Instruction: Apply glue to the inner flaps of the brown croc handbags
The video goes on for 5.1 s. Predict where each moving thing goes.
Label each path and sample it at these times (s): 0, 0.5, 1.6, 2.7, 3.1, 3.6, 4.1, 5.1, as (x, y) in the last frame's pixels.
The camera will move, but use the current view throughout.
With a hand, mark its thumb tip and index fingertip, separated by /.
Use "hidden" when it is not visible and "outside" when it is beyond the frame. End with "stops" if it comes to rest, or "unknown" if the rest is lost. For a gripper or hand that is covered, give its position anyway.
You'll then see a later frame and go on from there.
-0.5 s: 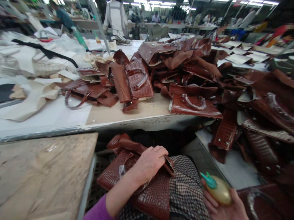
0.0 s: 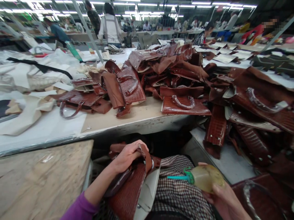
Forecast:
glue bottle with green nozzle: (205, 178) (197, 169) (201, 163) (200, 160) (197, 158) (194, 159) (192, 151) (185, 145)
brown croc handbag: (132, 186) (130, 186) (139, 181) (140, 183) (138, 182) stops
left hand: (144, 151)/(146, 154) (142, 147)/(145, 150) (146, 145)/(148, 148) (145, 145)/(148, 148) (144, 146)/(146, 148) stops
right hand: (211, 181)/(205, 163) (199, 169)/(197, 158) (203, 167)/(201, 152) (201, 159)/(199, 153) (198, 154)/(196, 148) (196, 155)/(194, 153) (191, 149)/(193, 143) (182, 146)/(186, 136)

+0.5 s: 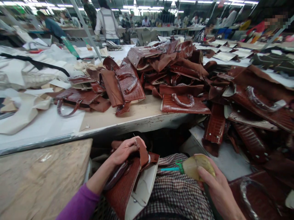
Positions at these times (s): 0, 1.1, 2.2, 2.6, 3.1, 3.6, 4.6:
glue bottle with green nozzle: (197, 167) (200, 161) (199, 159) (196, 157) (194, 158) (192, 150) (185, 144)
brown croc handbag: (130, 185) (139, 180) (139, 181) (138, 180) stops
right hand: (198, 167)/(196, 156) (203, 166)/(200, 151) (201, 158)/(198, 152) (197, 153)/(195, 147) (196, 154)/(193, 152) (191, 148)/(193, 142) (182, 145)/(186, 135)

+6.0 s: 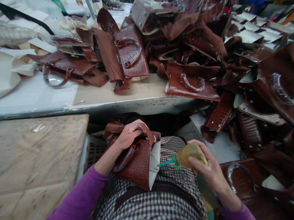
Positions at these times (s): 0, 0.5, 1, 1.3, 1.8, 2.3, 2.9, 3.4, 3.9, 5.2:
glue bottle with green nozzle: (189, 156) (191, 145) (189, 143) (188, 151) (189, 156) (190, 173) (192, 170) (190, 172) (193, 177) (202, 166)
brown croc handbag: (136, 159) (136, 160) (136, 160) (136, 161) (136, 160) (137, 160) (137, 160) (137, 160) (138, 160) (120, 176)
left hand: (145, 129)/(147, 132) (147, 131)/(149, 134) (146, 132)/(149, 134) (146, 131)/(149, 134) (146, 132)/(149, 135) (145, 134)/(149, 135) (146, 133)/(149, 136) (146, 133)/(149, 136) (147, 134)/(150, 136) (143, 199)/(142, 196)
right hand: (187, 157)/(189, 144) (190, 146)/(193, 136) (186, 144)/(190, 133) (186, 152)/(188, 140) (188, 157)/(189, 145) (189, 172)/(188, 158) (190, 170)/(193, 158) (190, 174)/(192, 160) (192, 178)/(194, 162) (205, 166)/(201, 154)

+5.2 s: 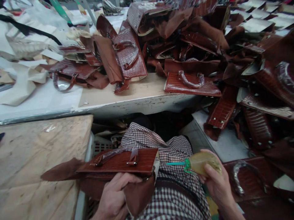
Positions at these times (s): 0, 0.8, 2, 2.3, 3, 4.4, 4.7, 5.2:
glue bottle with green nozzle: (202, 163) (187, 156) (189, 167) (189, 165) (190, 162) (189, 168) (190, 164) (189, 163)
brown croc handbag: (119, 171) (122, 162) (125, 165) (125, 162) (125, 161) stops
left hand: (140, 193)/(140, 190) (141, 180)/(144, 176) (140, 188)/(142, 180) (139, 186)/(141, 177) (139, 182)/(141, 174) (140, 184)/(141, 174) (142, 181)/(143, 172) (141, 184)/(143, 176)
right hand: (205, 163)/(202, 150) (185, 157)/(189, 146) (188, 164)/(186, 159) (188, 161)/(187, 157) (188, 158)/(190, 154) (189, 163)/(189, 163) (188, 160)/(191, 157) (188, 159)/(191, 157)

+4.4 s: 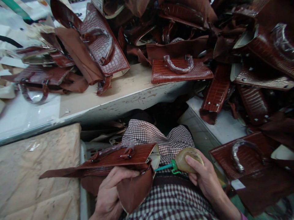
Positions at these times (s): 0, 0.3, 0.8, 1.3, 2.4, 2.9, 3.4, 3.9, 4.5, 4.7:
glue bottle with green nozzle: (187, 160) (188, 155) (187, 153) (200, 153) (196, 133) (200, 128) (212, 133) (225, 138) (202, 145) (197, 140)
brown croc handbag: (118, 168) (119, 168) (119, 168) (110, 154) hidden (143, 150) (139, 159) (125, 153) (141, 147) (140, 146)
left hand: (137, 189)/(137, 177) (138, 186)/(139, 176) (137, 190)/(139, 180) (124, 160)/(128, 152) unknown
right hand: (187, 155)/(187, 154) (186, 152)/(189, 148) (186, 151)/(189, 147) (205, 148)/(196, 148) (207, 130)/(188, 127) (212, 123)/(191, 125) unknown

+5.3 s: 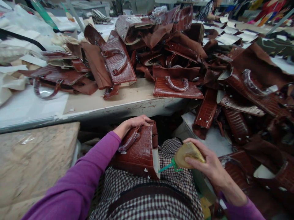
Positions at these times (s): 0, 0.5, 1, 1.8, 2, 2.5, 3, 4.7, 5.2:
glue bottle with green nozzle: (187, 155) (189, 148) (189, 147) (187, 148) (188, 152) (188, 155) (205, 152) hidden (188, 151)
brown croc handbag: (137, 152) (137, 150) (138, 150) (138, 150) (138, 150) (137, 150) (134, 140) (132, 152) (132, 157)
left hand: (153, 129)/(148, 128) (153, 128)/(149, 129) (152, 127)/(147, 128) (153, 128)/(148, 128) (152, 128)/(148, 128) (151, 128)/(148, 128) (143, 119)/(144, 119) (140, 146)/(142, 149) (142, 151)/(142, 154)
right hand: (185, 157)/(184, 144) (186, 151)/(188, 138) (188, 149)/(190, 138) (185, 149)/(187, 138) (186, 154)/(187, 141) (186, 155)/(187, 144) (209, 151)/(202, 142) unknown

